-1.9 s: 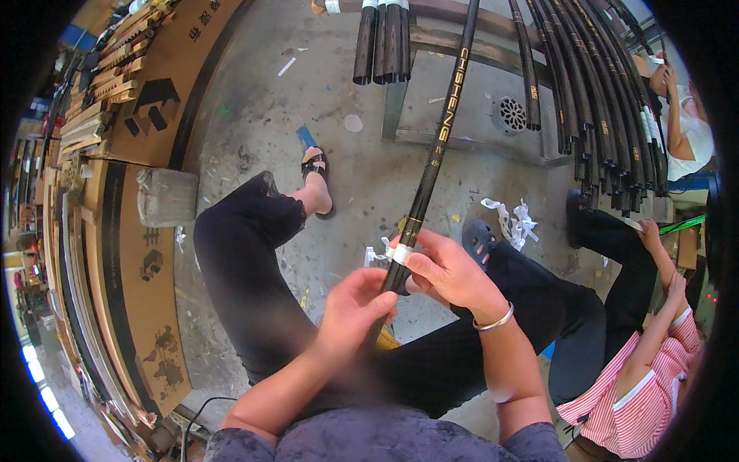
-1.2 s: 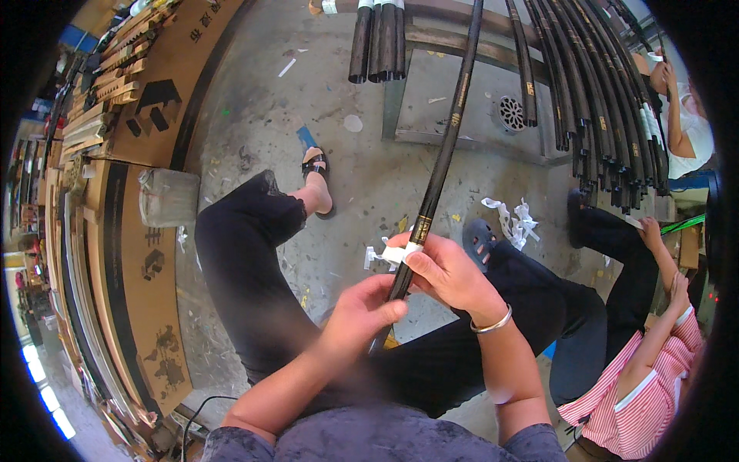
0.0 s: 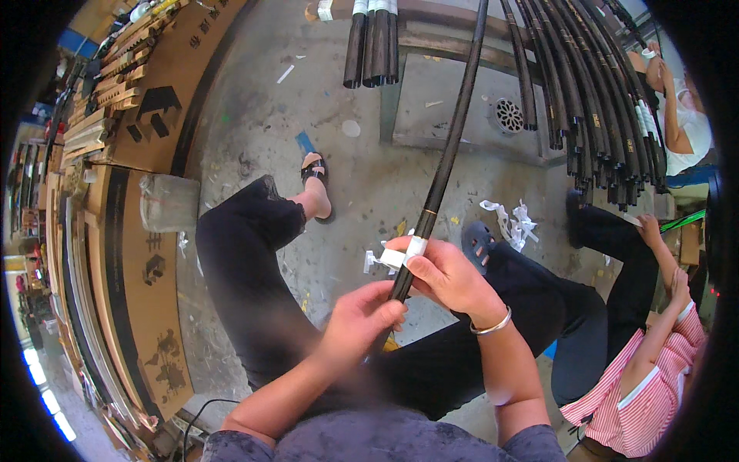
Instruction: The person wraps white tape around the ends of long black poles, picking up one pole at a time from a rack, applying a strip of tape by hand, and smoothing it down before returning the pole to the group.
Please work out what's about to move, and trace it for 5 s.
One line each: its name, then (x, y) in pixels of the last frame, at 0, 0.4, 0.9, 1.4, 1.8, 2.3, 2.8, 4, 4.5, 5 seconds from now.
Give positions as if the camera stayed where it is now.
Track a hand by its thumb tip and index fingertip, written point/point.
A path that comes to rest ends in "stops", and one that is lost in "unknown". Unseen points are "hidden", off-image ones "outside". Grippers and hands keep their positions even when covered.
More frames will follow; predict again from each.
long black pole with gold lettering: (451, 144) (447, 142) (443, 141) (438, 141) (439, 142) (440, 139) (437, 139) (433, 138) (429, 138) (427, 143)
roll of white tape: (394, 259) (391, 255) (389, 257) (386, 255) (385, 258) hidden hidden hidden hidden (410, 281)
left hand: (403, 308)/(402, 287) (405, 306)/(401, 286) (400, 303)/(395, 278) (402, 298)/(394, 261) (401, 295)/(393, 254) (396, 293)/(394, 261) (404, 293)/(395, 255) (389, 285)/(389, 257) (389, 292)/(383, 256) (384, 290)/(375, 255)
right hand: (405, 257)/(393, 251) (401, 259)/(390, 250) (402, 260)/(390, 253) (398, 260)/(388, 252) (397, 264)/(389, 254) (397, 266)/(390, 259) (396, 264)/(388, 254) (393, 271)/(388, 261) (394, 272)/(393, 267) (397, 287)/(399, 271)

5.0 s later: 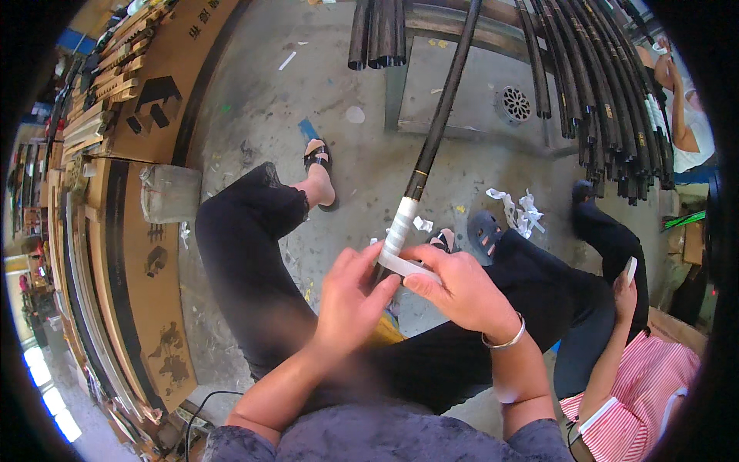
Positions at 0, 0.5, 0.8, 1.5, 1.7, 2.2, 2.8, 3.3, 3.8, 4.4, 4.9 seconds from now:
long black pole with gold lettering: (436, 129) (448, 132) (446, 133) (446, 140) (453, 140) (408, 99) (394, 90) (385, 80) outside outside outside
roll of white tape: (418, 273) hidden hidden hidden (416, 263) (408, 242) (411, 240) (413, 239) (407, 237) (414, 228) (410, 227)
left hand: (391, 282)/(382, 245) (388, 279)/(389, 257) (390, 283)/(398, 256) (401, 274)/(395, 267) (398, 274)/(391, 265) (371, 257)/(401, 262) (385, 251)/(398, 255) (381, 241)/(388, 243) (302, 92)/(312, 111) outside (431, 19)/outside
right hand: (405, 279)/(407, 262) (405, 270)/(403, 260) (398, 270)/(401, 261) (415, 277)/(405, 243) (413, 276)/(404, 238) (414, 242)/(411, 216) (418, 236)/(416, 213) (418, 238)/(419, 214) (407, 237)/(411, 211) stops

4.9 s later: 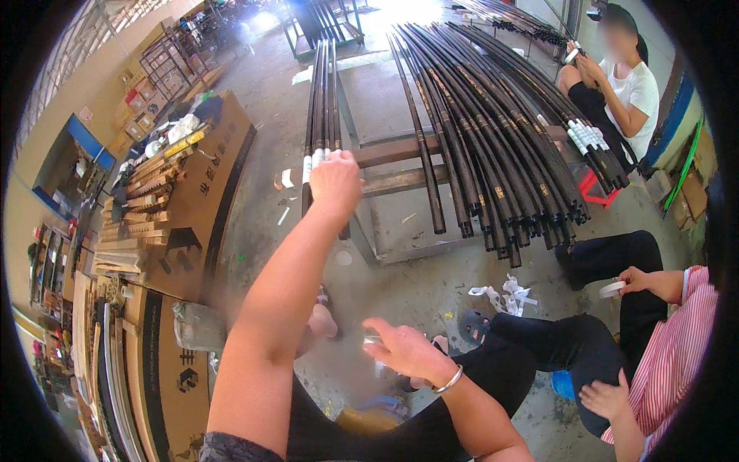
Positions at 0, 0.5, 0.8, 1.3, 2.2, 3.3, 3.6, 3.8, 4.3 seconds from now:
long black pole with gold lettering: (418, 127) (425, 130) (403, 135) (380, 183) (371, 187) (371, 187) (371, 187) (371, 187) (376, 182)
roll of white tape: (372, 340) (396, 320) (411, 307) (433, 287) (421, 285) (419, 297) (413, 297) (419, 293) (431, 299)
left hand: (360, 180)/(342, 164) (452, 183)/(440, 192) (430, 198)/(429, 204) (398, 281)/(390, 266) (421, 308)/(424, 290) (417, 318)/(416, 297) (409, 317)/(406, 311) (398, 305)/(392, 285) (387, 230)/(390, 232)
right hand: (367, 347)/(371, 327) (369, 352)/(373, 333) (376, 345)/(381, 327) (428, 299)/(438, 273) (427, 315)/(432, 275) (423, 328)/(429, 284) (418, 327)/(418, 295) (423, 310)/(421, 298) (443, 290)/(438, 286)

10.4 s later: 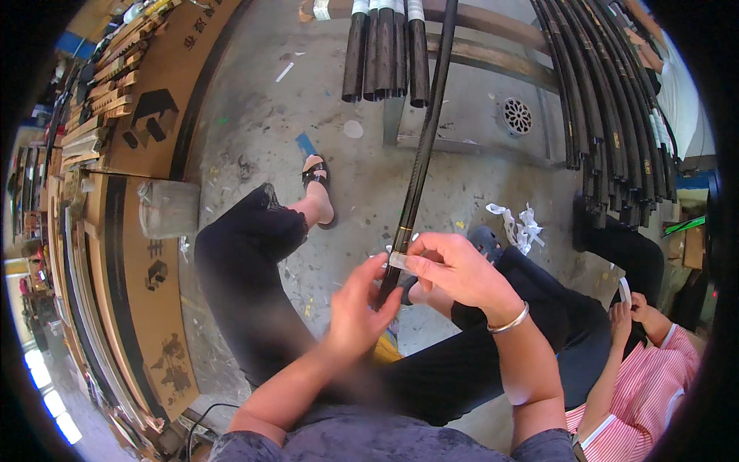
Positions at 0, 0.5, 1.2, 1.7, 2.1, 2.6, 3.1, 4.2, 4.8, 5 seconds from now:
left hand: (396, 291)/(379, 252) (393, 288)/(373, 255) (396, 291)/(382, 263) (405, 298)/(401, 271) (408, 299)/(405, 267) (405, 297)/(402, 265) (404, 297)/(399, 264) (399, 295)/(397, 261) (396, 295)/(391, 263) (395, 296)/(388, 263)

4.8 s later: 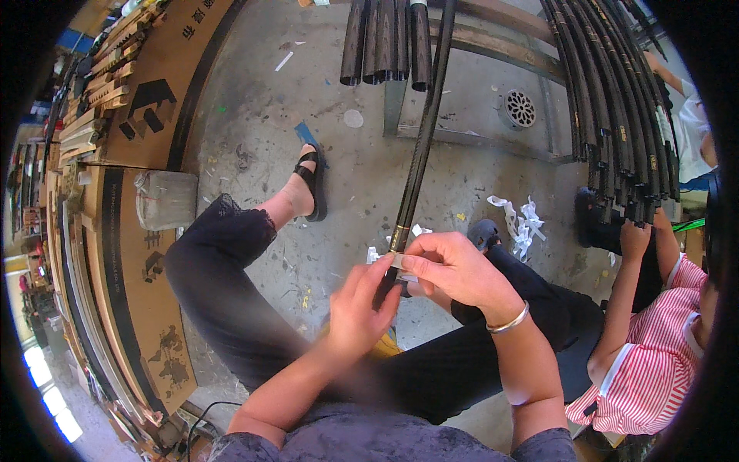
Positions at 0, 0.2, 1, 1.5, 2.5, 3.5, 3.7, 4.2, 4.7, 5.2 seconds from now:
roll of white tape: (412, 269) (412, 269) (410, 270) (424, 273) stops
left hand: (395, 288)/(389, 254) (394, 288)/(387, 255) (393, 289)/(382, 251) (385, 284)/(377, 248) (385, 280)/(376, 244) (395, 277)/(383, 267) (393, 278)/(382, 270) (390, 279)/(382, 271) stops
right hand: (404, 261)/(409, 271) (404, 260)/(407, 269) (402, 262)/(406, 269) (416, 267)/(408, 252) (419, 273)/(416, 251) stops

